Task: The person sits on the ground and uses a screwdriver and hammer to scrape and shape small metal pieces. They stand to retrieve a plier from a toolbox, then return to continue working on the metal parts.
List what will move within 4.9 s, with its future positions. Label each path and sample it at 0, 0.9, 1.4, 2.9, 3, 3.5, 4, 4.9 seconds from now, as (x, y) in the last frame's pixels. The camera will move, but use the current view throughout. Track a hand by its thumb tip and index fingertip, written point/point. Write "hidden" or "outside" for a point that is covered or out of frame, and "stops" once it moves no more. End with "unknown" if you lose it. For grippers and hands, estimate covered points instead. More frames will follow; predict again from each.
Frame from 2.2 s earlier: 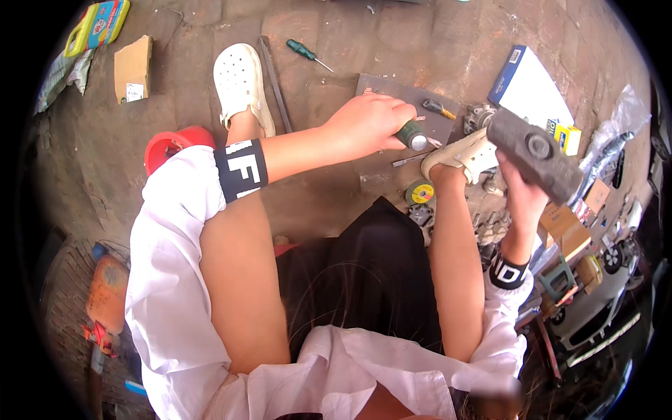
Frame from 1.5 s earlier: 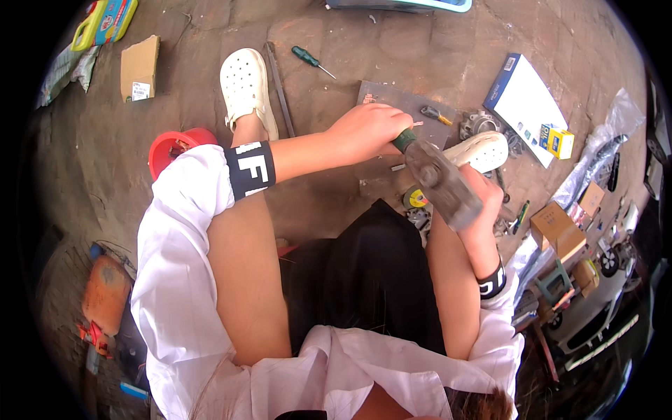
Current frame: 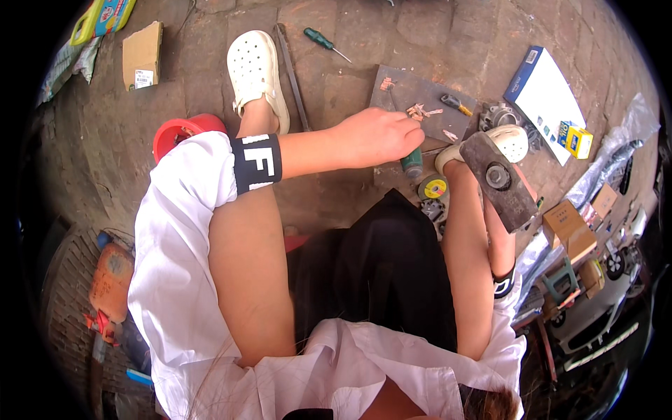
sledge hammer: (498, 182) (477, 200) (477, 197) (459, 183) (472, 194) (481, 189) (476, 178) (478, 177)
large green-handled screwdriver: (407, 150) (408, 139) (408, 130) (395, 125) (401, 123) (358, 69) (341, 110) (343, 109)
left hand: (392, 148)/(407, 136) (401, 136)/(407, 130) (402, 127)/(415, 115) (391, 122)/(405, 110) (396, 117)/(412, 105) (366, 78)/(351, 69) (338, 79)/(339, 71) (354, 97)/(346, 81)

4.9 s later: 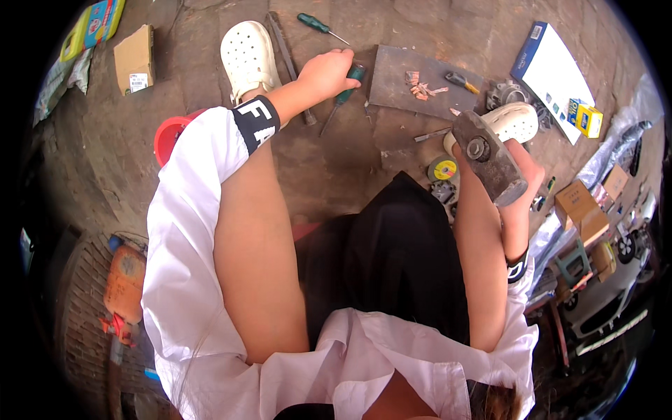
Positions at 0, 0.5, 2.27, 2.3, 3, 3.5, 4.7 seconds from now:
sledge hammer: (488, 156) (492, 160) (482, 158) (482, 158) (497, 205) (525, 229) (495, 177)
large green-handled screwdriver: (344, 92) (348, 76) (387, 105) (386, 105) (430, 101) (428, 122) (411, 140)
left hand: (356, 80)/(345, 64) (353, 82)/(348, 74) (395, 118)/(406, 95) (395, 118)/(406, 94) (428, 112)/(440, 92) (414, 128)/(434, 107) (405, 132)/(417, 124)
right hand: (487, 159)/(497, 153) (492, 163)/(500, 157) (491, 156)/(501, 152) (491, 156)/(501, 152) (507, 173)/(520, 185) (509, 180)/(526, 200) (500, 167)/(512, 174)

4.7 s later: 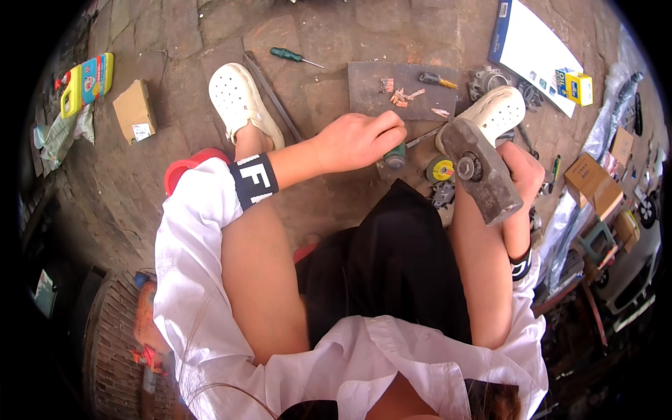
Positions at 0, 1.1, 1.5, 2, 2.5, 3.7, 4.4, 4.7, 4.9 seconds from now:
sledge hammer: (481, 169) (480, 170) (458, 177) (480, 178) (478, 176) (499, 229) (479, 178) (488, 172) (493, 171)
large green-handled screwdriver: (394, 148) (399, 138) (404, 124) (404, 154) (403, 150) (421, 132) (410, 141) (405, 129) (406, 128)
left hand: (387, 142)/(396, 132) (384, 135)/(397, 121) (397, 128)/(401, 114) (398, 148)/(404, 140) (396, 144)/(400, 137) (407, 129)/(411, 117) (393, 131)/(404, 124) (391, 121)/(394, 114) (393, 121)/(394, 115)
right hand: (484, 158)/(498, 162) (483, 160)/(496, 163) (467, 154)/(475, 160) (483, 165)/(497, 167) (480, 161)/(494, 163) (483, 181)/(495, 184) (482, 165)/(499, 167) (486, 161)/(501, 164) (486, 161)/(501, 163)

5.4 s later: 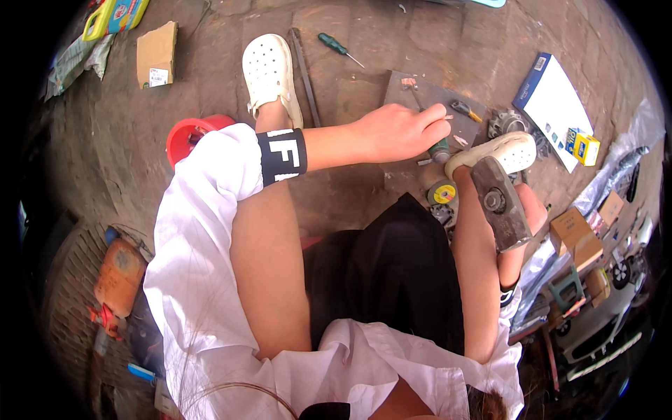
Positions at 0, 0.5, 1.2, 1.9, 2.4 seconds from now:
sledge hammer: (501, 203) (510, 271) (512, 172) (478, 58) (488, 68)
large green-handled screwdriver: (435, 143) (443, 131) (433, 153) (352, 94) (359, 106)
small ridged copper piece: (408, 82) (408, 82) (408, 82) (408, 82) (398, 58)
left hand: (427, 134)/(431, 128) (432, 126)/(434, 117) (429, 148)/(437, 143) (360, 84)/(345, 68) (378, 73)/(393, 58)
right hand: (495, 195)/(510, 202) (508, 205)/(519, 223) (498, 176)/(508, 170) (481, 67)/(488, 58) (429, 169)/(429, 156)

